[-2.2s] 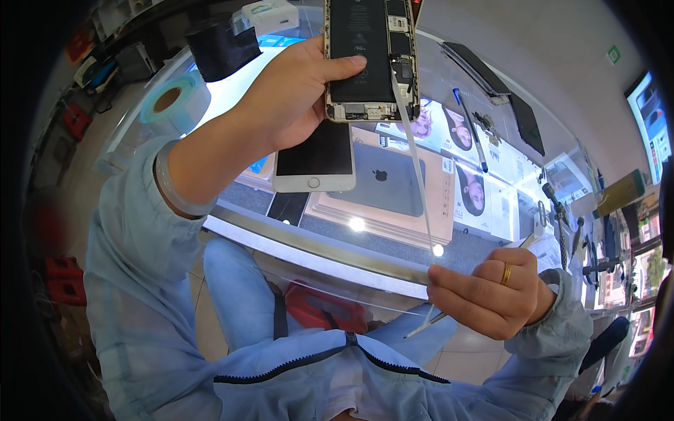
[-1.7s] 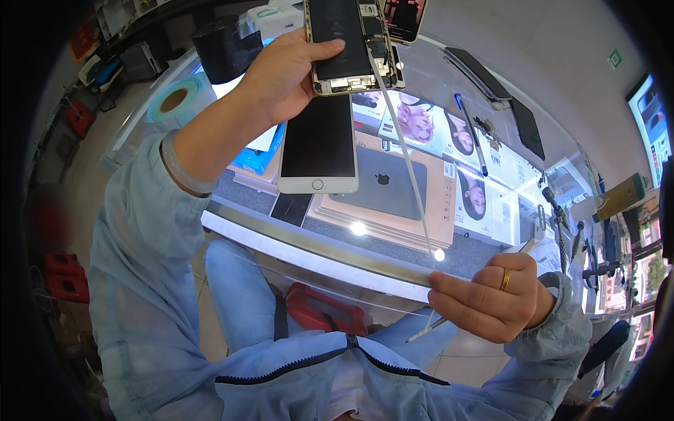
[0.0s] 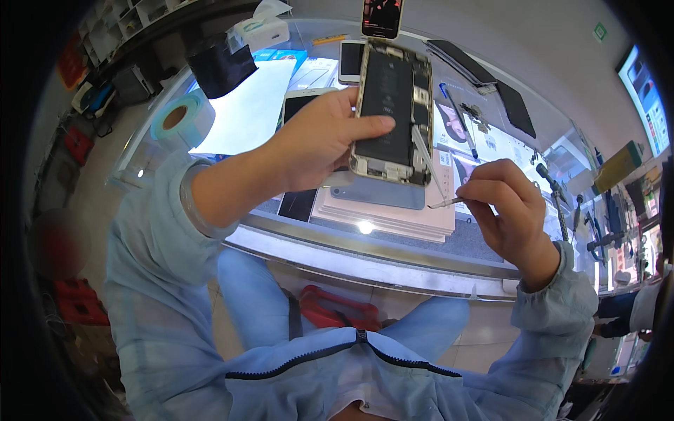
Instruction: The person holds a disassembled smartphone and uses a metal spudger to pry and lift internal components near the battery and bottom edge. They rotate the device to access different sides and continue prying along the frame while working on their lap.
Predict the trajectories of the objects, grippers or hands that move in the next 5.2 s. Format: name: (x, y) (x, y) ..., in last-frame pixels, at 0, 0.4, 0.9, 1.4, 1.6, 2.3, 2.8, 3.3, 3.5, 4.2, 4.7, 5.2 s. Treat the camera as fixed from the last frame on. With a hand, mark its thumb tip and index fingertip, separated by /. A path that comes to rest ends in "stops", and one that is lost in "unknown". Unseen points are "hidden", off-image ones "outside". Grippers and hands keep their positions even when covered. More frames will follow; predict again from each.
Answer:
opened smartphone chassis with battery: (393, 108) (413, 170) (419, 194) (420, 199) (421, 204) (421, 204) (421, 204) (421, 204) (424, 213) (407, 188) (432, 208) (415, 188)
thin metal tweezers / pry tool: (474, 197) (488, 198) (483, 199) (483, 233) (482, 228) (484, 227) (485, 224) (483, 219) (480, 228) (477, 249) (476, 251) (474, 267)
white stretchy battery adhesive strip: (428, 161) (445, 194) (445, 209) (447, 231) (448, 226) (446, 230) (448, 224) (449, 226) (448, 235) (436, 232) (446, 245) (442, 250)
left hand: (393, 120)/(399, 110) (420, 184)/(404, 133) (414, 217)/(412, 164) (405, 219)/(409, 173) (404, 187)/(408, 162) (376, 37)/(376, 18) (441, 127)/(427, 95) (400, 260)/(437, 147) (394, 294)/(459, 173) (385, 264)/(427, 143) (399, 264)/(442, 178) (398, 255)/(430, 164)
right hand: (465, 198)/(465, 187) (479, 210)/(477, 198) (472, 211)/(474, 198) (478, 245)/(480, 237) (476, 241)/(477, 229) (471, 251)/(470, 231) (471, 248)/(470, 228) (478, 229)/(472, 220) (476, 243)/(471, 232) (471, 265)/(470, 252) (474, 262)/(465, 252) (469, 278)/(466, 268)

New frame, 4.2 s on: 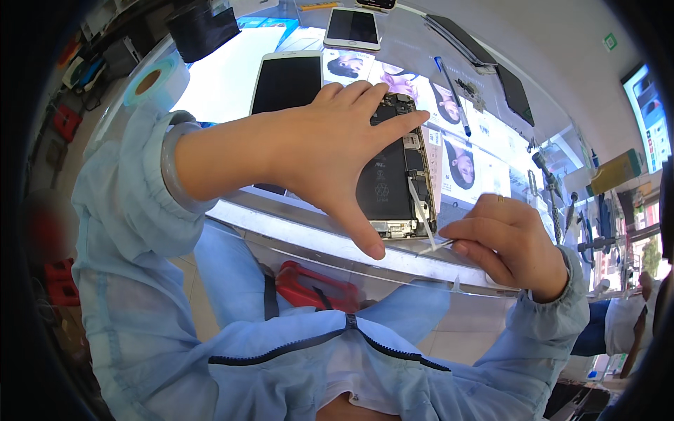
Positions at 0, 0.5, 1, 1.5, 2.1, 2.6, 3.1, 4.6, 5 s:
opened smartphone chassis with battery: (393, 163) (419, 187) (401, 164) (391, 149) (394, 152) (391, 153) stops
thin metal tweezers / pry tool: (465, 237) (464, 239) (460, 257) (470, 227) (466, 201) (468, 206) (474, 199) (481, 193) (478, 201)
white stretchy battery adhesive strip: (421, 214) (431, 229) (425, 235) (429, 201) (425, 188) (427, 189) (426, 183) (426, 179) (423, 186)
left hand: (362, 244)/(418, 114) (376, 246)/(432, 154) (376, 236)/(420, 137) (371, 224)/(404, 128) (377, 231)/(407, 145) (373, 232)/(410, 153) (374, 234)/(412, 152) (372, 233)/(416, 153) unknown
right hand: (458, 254)/(457, 240) (460, 252)/(452, 240) (454, 268)/(452, 257) (462, 239)/(454, 210) (455, 216)/(439, 197) (462, 222)/(442, 208) (459, 210)/(447, 195) (469, 204)/(469, 183) (471, 216)/(473, 196)

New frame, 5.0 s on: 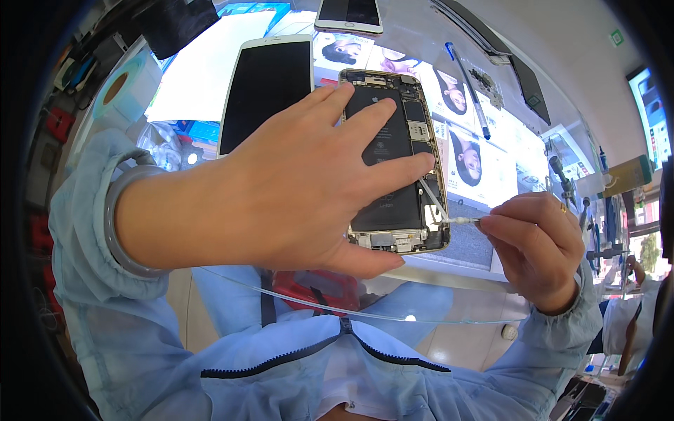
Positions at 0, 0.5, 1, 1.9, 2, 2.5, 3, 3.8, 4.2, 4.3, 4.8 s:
thin metal tweezers / pry tool: (495, 220) (494, 218) (487, 203) (497, 192) (498, 191) (495, 211) (492, 245) (491, 239) (490, 232) (487, 236) (475, 230)
white stretchy battery adhesive strip: (433, 199) (434, 198) (428, 195) (430, 199) (431, 197) (430, 207) (430, 240) (429, 213) (428, 222) (425, 222) (419, 229)
right hand: (486, 234)/(491, 216) (481, 234)/(472, 213) (470, 211)/(473, 196) (473, 208)/(471, 188) (473, 208)/(467, 187) (476, 232)/(468, 209) (472, 269)/(466, 262) (474, 260)/(467, 228) (487, 244)/(465, 227) (487, 246)/(466, 230) (463, 237)/(464, 222)

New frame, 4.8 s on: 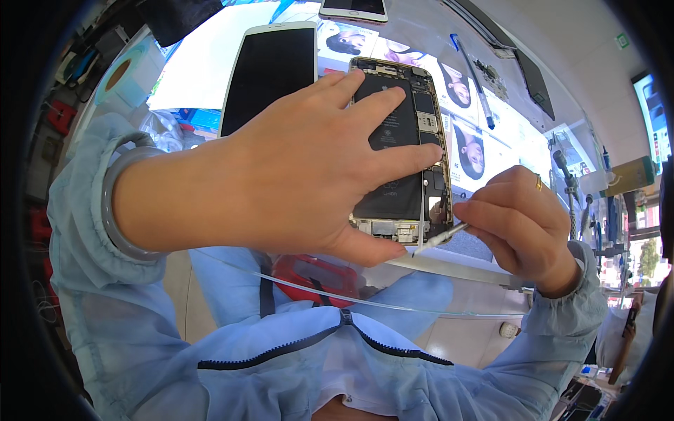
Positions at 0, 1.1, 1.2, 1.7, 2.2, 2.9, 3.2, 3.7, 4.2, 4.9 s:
thin metal tweezers / pry tool: (477, 218) (477, 239) (478, 234) (480, 219) (478, 232) (486, 225) (497, 224) (512, 214) (491, 208) (504, 205)
white stretchy battery adhesive strip: (421, 216) (428, 226) (429, 217) (428, 216) (427, 221) (433, 205) (438, 199) (441, 197) (437, 183) (441, 191)
left hand: (373, 239)/(432, 153) (371, 240)/(436, 142) (370, 239)/(436, 140) (375, 237)/(427, 137) unknown
right hand: (465, 226)/(466, 209) (464, 241)/(472, 233) (472, 243)/(474, 227) (464, 236)/(473, 215) (462, 243)/(474, 229) (472, 242)/(474, 224) (473, 232)/(485, 212) (485, 229)/(495, 202) (485, 229)/(483, 201) (486, 212)/(486, 196)

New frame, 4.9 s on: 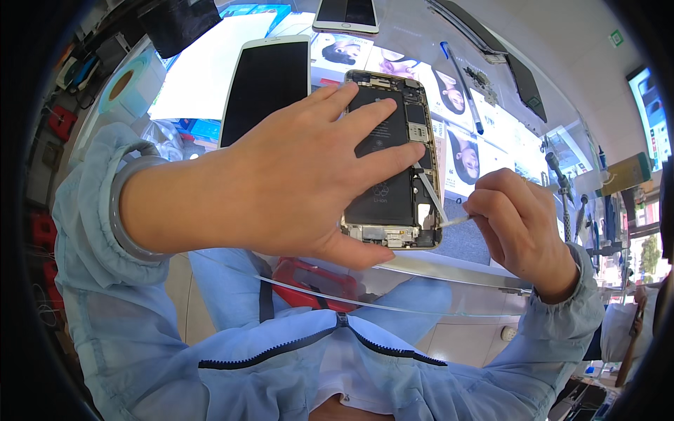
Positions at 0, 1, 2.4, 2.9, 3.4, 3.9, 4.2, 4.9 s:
thin metal tweezers / pry tool: (495, 208) (547, 158) (470, 133) (465, 132) (463, 129) (466, 135) (466, 133) (460, 144)
white stretchy battery adhesive strip: (433, 197) (476, 149) (430, 128) (419, 129) (420, 131) stops
left hand: (365, 246)/(414, 145) (365, 247)/(400, 127) (405, 130)/(394, 129) (408, 138)/(402, 127) (410, 142)/(409, 129) (406, 140)/(408, 129) (404, 140)/(406, 133) (401, 161)/(399, 127)
right hand: (478, 216)/(477, 200) (534, 157)/(547, 154) (451, 143)/(460, 130) (465, 140)/(474, 134) (466, 142)/(476, 129) (464, 148)/(474, 137) (462, 142)/(472, 131) (459, 148)/(470, 146)

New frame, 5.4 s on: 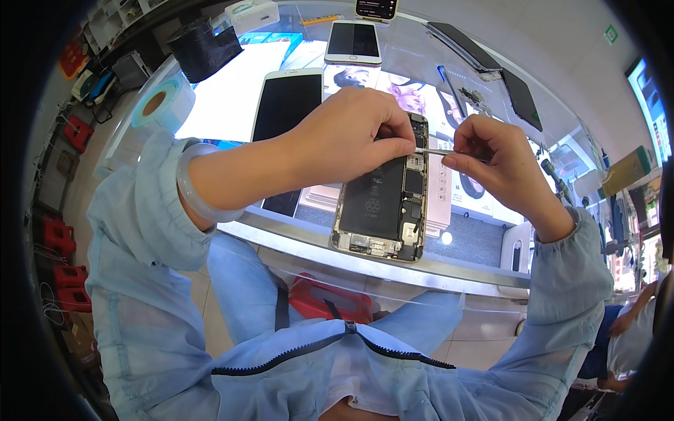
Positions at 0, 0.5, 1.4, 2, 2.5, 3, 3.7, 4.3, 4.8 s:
thin metal tweezers / pry tool: (456, 154) (451, 156) (457, 154) (542, 136) (591, 115) (453, 140) (463, 149) (463, 184) (463, 207)
white stretchy battery adhesive strip: (421, 151) (410, 151) (418, 152) (464, 133) (484, 119) (413, 125) (423, 127) hidden hidden
left hand: (404, 150)/(401, 147) (405, 145)/(401, 144) (399, 201)/(408, 137) (402, 210)/(408, 139) (403, 211)/(412, 135) (416, 177)/(420, 107) (420, 153)/(431, 136) (416, 192)/(408, 177) (409, 212)/(397, 207)
right hand: (449, 160)/(460, 153) (455, 164)/(466, 165) (451, 163)/(463, 159) (537, 131)/(524, 140) (613, 125)/(580, 120) (463, 151)/(458, 140) (453, 166)/(464, 152) (450, 198)/(453, 173) (462, 221)/(465, 197)

